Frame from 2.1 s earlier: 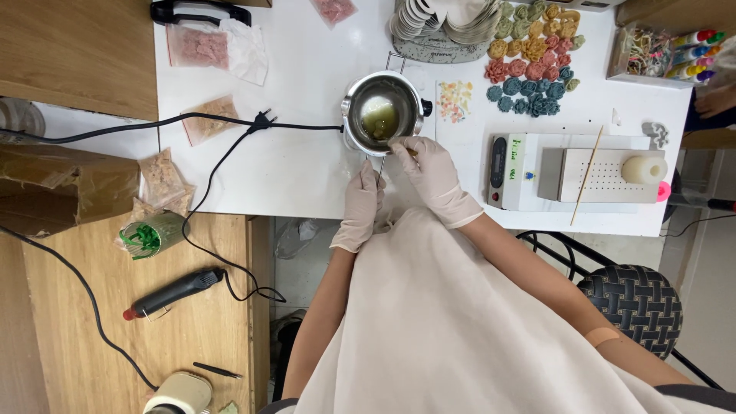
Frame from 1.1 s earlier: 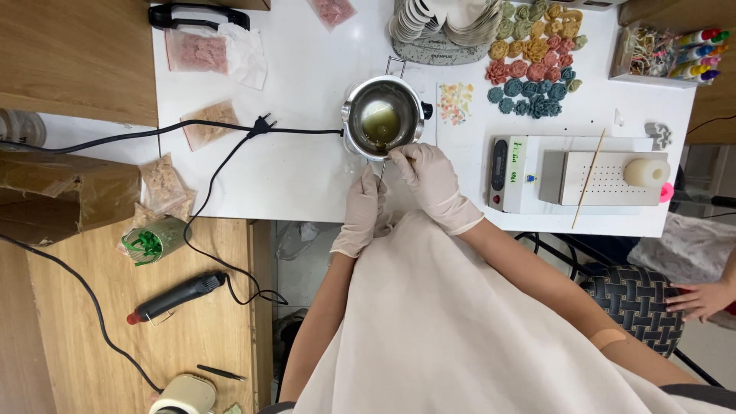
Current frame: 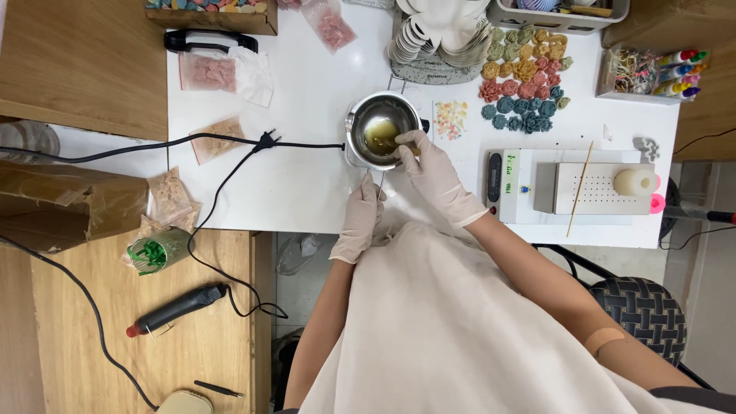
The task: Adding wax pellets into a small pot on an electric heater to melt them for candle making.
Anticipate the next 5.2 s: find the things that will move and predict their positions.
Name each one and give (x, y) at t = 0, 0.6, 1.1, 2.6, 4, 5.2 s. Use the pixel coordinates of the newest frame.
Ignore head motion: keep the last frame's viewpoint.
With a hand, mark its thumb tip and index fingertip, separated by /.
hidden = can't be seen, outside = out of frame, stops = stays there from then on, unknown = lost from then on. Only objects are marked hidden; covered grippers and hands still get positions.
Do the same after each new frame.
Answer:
small steel melting pot with wire handle: (384, 129) (388, 126) (383, 127) (391, 121) (391, 123) (370, 119)
small gold stirring spoon: (393, 141) (386, 133) (372, 93) (400, 94) (401, 92) (404, 90)
left hand: (368, 177)/(380, 199) (369, 169)/(382, 193) (356, 160)/(363, 191) (362, 162)/(370, 193) (361, 166)/(371, 199) (349, 168)/(364, 198)
right hand: (402, 150)/(399, 143) (386, 140)/(384, 133) (375, 88)/(375, 88) (398, 83)/(401, 83) (402, 81)/(403, 81) (407, 81)/(406, 81)

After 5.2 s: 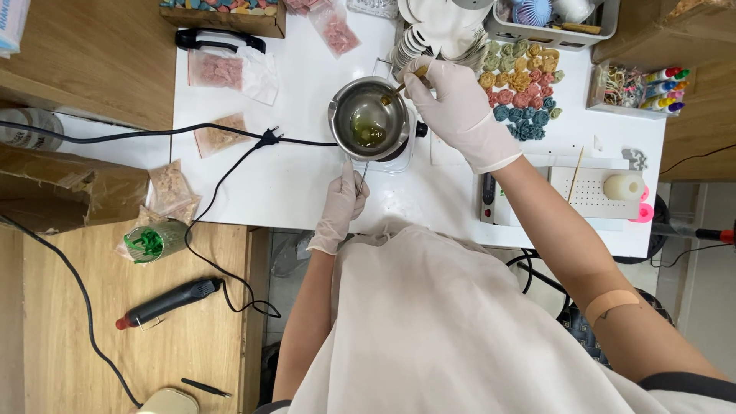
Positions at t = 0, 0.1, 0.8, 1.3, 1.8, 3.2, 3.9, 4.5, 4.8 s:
small steel melting pot with wire handle: (370, 118) (379, 122) (361, 111) (362, 108) (377, 124) (349, 157) (354, 169) (343, 173) (356, 156)
small gold stirring spoon: (404, 85) (403, 87) (397, 86) (402, 82) (407, 98) (398, 113) (389, 113) (388, 113) (395, 109)
left hand: (347, 164)/(361, 195) (352, 165)/(364, 196) (348, 162)/(363, 191) (346, 158)/(360, 184) (357, 167)/(370, 198) (325, 189)/(344, 217) (324, 198)/(340, 227) (315, 203)/(330, 234) (332, 192)/(343, 221)
right hand: (407, 77)/(405, 78) (406, 78)/(403, 78) (404, 81)/(399, 78) (411, 76)/(405, 75) (413, 92)/(407, 90) (405, 108)/(399, 107) (398, 108)/(391, 108) (392, 108)/(388, 107) (401, 104)/(395, 105)

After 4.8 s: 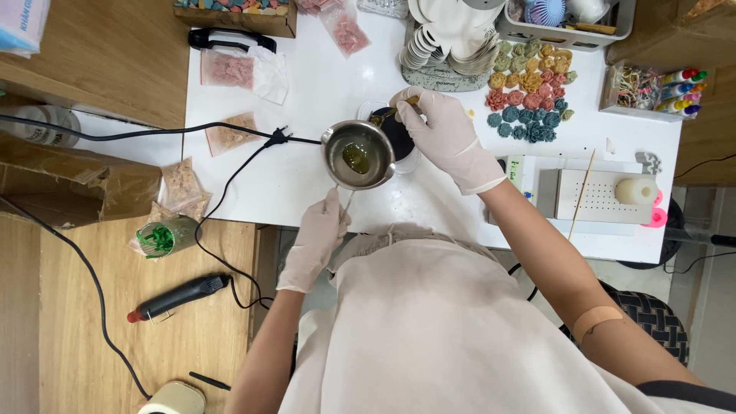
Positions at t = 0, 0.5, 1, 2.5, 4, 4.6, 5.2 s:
small steel melting pot with wire handle: (358, 155) (385, 126) stops
small gold stirring spoon: (394, 109) (422, 117) (404, 133) (395, 133) (393, 135) (405, 128) (406, 126)
left hand: (333, 191)/(344, 220) (368, 169)/(382, 194) (371, 170)/(388, 192) stops
right hand: (400, 105)/(395, 105) (437, 113)/(433, 113) (413, 144)/(407, 131) (402, 143)/(398, 131) (398, 147)/(393, 136) (410, 136)/(406, 129) (420, 123)/(415, 124)

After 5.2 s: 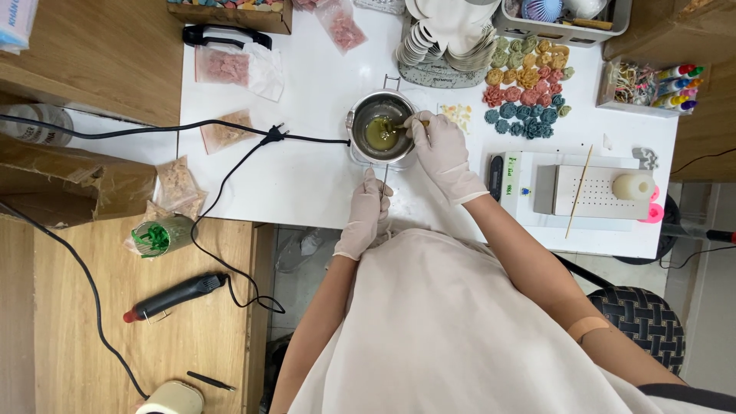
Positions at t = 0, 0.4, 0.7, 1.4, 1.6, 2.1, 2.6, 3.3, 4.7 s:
small gold stirring spoon: (403, 127) (396, 134) (393, 135) (390, 132) (389, 135) (405, 129) (400, 133) stops
right hand: (416, 123)/(411, 124) (399, 137)/(397, 135) (397, 139)/(395, 136) (388, 139)/(392, 134) (390, 140)/(392, 136) (420, 124)/(414, 127) (411, 138)/(407, 130) (402, 144)/(397, 132) (403, 146)/(399, 136)

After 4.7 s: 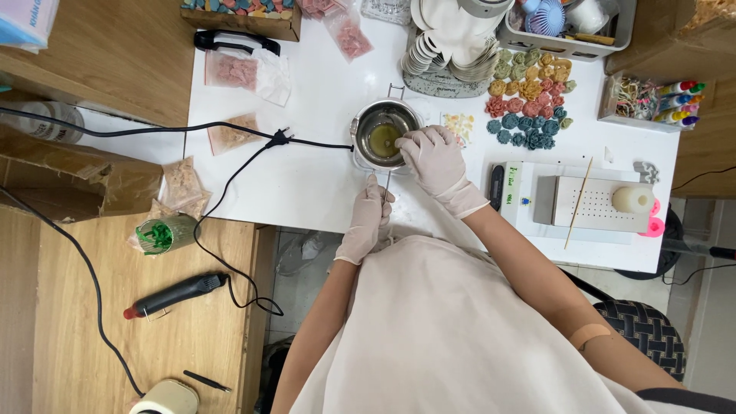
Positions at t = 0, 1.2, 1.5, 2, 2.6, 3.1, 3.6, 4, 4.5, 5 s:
left hand: (372, 177)/(387, 200) (367, 176)/(382, 201) (374, 185)/(361, 184) (372, 194)/(357, 164) stops

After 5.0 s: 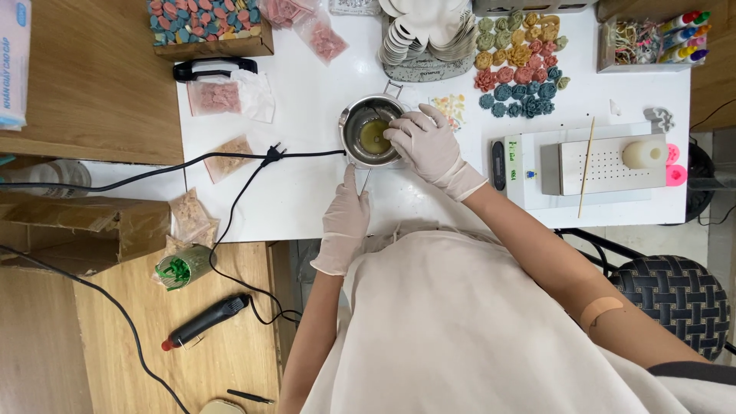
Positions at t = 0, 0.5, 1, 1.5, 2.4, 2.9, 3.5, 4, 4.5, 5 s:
left hand: (365, 194)/(348, 165) (365, 194)/(346, 165) (363, 193)/(345, 164) (356, 191)/(340, 161) (353, 193)/(338, 162) (348, 191)/(336, 159) (348, 190)/(336, 159) (348, 191)/(337, 160) (348, 191)/(337, 160) (341, 188)/(333, 156)

